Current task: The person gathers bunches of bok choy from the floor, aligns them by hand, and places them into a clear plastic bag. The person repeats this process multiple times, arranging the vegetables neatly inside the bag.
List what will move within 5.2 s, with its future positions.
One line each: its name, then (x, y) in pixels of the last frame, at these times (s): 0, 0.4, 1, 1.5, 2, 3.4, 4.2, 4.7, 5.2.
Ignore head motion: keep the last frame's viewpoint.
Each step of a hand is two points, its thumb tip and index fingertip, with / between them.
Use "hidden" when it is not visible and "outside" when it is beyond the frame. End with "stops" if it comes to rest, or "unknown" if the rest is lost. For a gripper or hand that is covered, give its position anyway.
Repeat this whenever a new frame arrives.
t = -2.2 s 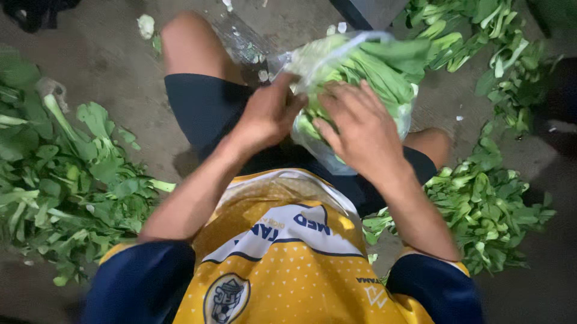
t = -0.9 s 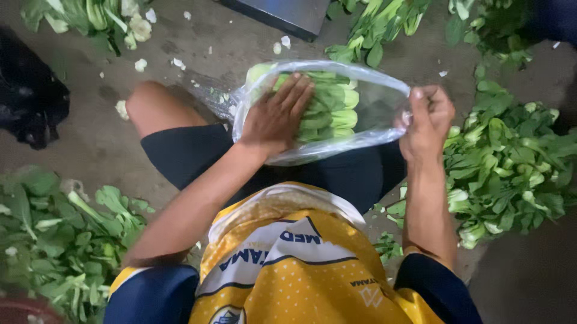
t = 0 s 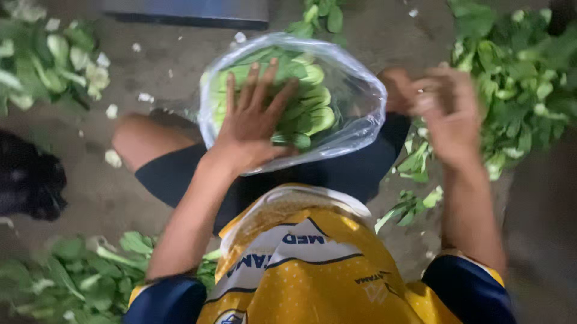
clear plastic bag of bok choy: (290, 103) (266, 113) stops
bunch of bok choy: hidden hidden (392, 142) (371, 141) (340, 148) (360, 119) (370, 110) (369, 124) (325, 131)
left hand: (294, 149)/(292, 83) (368, 215)/(376, 199) (378, 152)/(392, 135) (388, 156)/(381, 137) (347, 152)/(344, 142) (376, 129)/(360, 103) (369, 135)/(350, 99) (370, 147)/(350, 101) (331, 148)/(323, 128)
right hand: (423, 102)/(430, 87) (453, 137)/(457, 125) (413, 147)/(415, 131) (433, 151)/(444, 150) (470, 100)/(495, 97) (428, 130)/(452, 126) (377, 128)/(394, 92) (374, 141)/(400, 106) (428, 93)/(424, 82)

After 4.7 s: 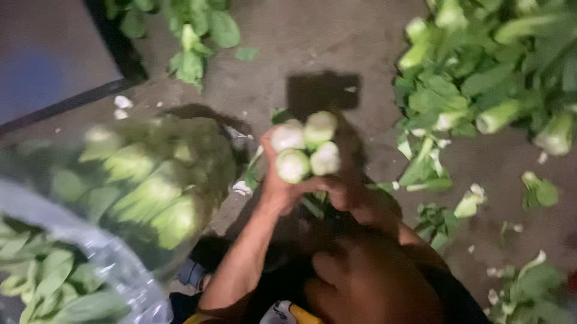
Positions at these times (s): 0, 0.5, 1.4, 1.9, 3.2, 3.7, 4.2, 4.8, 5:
clear plastic bag of bok choy: (104, 225) (104, 225) (104, 225) (104, 225) (104, 225) (104, 225) (104, 225) (167, 207) (146, 212)
bunch of bok choy: (307, 151) (275, 162) (272, 155) (291, 150) (269, 157) (416, 125) (130, 290) outside (89, 223)
left hand: (324, 181)/(275, 124) (287, 184)/(275, 157) (291, 174)/(248, 125) (312, 174)/(264, 126) (291, 171)/(278, 144) (367, 138)/(333, 91) outside/(204, 315) outside (105, 276)/(81, 184)
right hand: (314, 181)/(340, 112) (404, 60)/(392, 47) (442, 56)/(474, 37) (340, 153)/(335, 108) (320, 21)/outside (437, 154)/(493, 104) outside/(177, 260) (140, 178)/(166, 128) (165, 138)/(176, 147)

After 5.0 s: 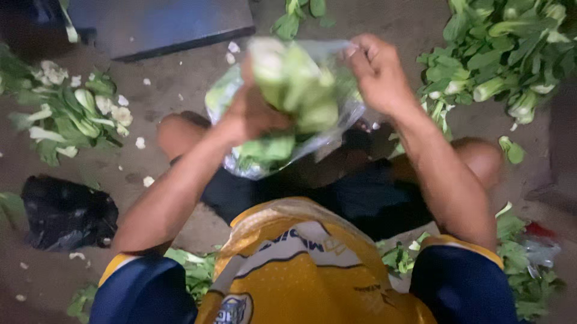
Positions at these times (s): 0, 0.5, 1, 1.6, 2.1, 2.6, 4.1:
clear plastic bag of bok choy: (287, 110) (281, 109) (274, 103) (274, 105) (266, 107) (267, 114) (271, 113)
bunch of bok choy: (288, 95) (296, 99) (289, 91) (297, 95) (286, 89) (278, 98) (282, 110)
left hand: (289, 125)/(288, 74) (307, 122)/(284, 51) (291, 68)/(285, 55) (307, 94)/(316, 73) (308, 131)/(305, 120) (302, 130)/(305, 123) (290, 97)/(287, 74)
right hand: (346, 50)/(341, 59) (341, 54)/(340, 65) (332, 43)/(331, 55) (330, 50)/(334, 56) (328, 110)/(330, 109) (343, 118)/(342, 140) (300, 49)/(303, 49)

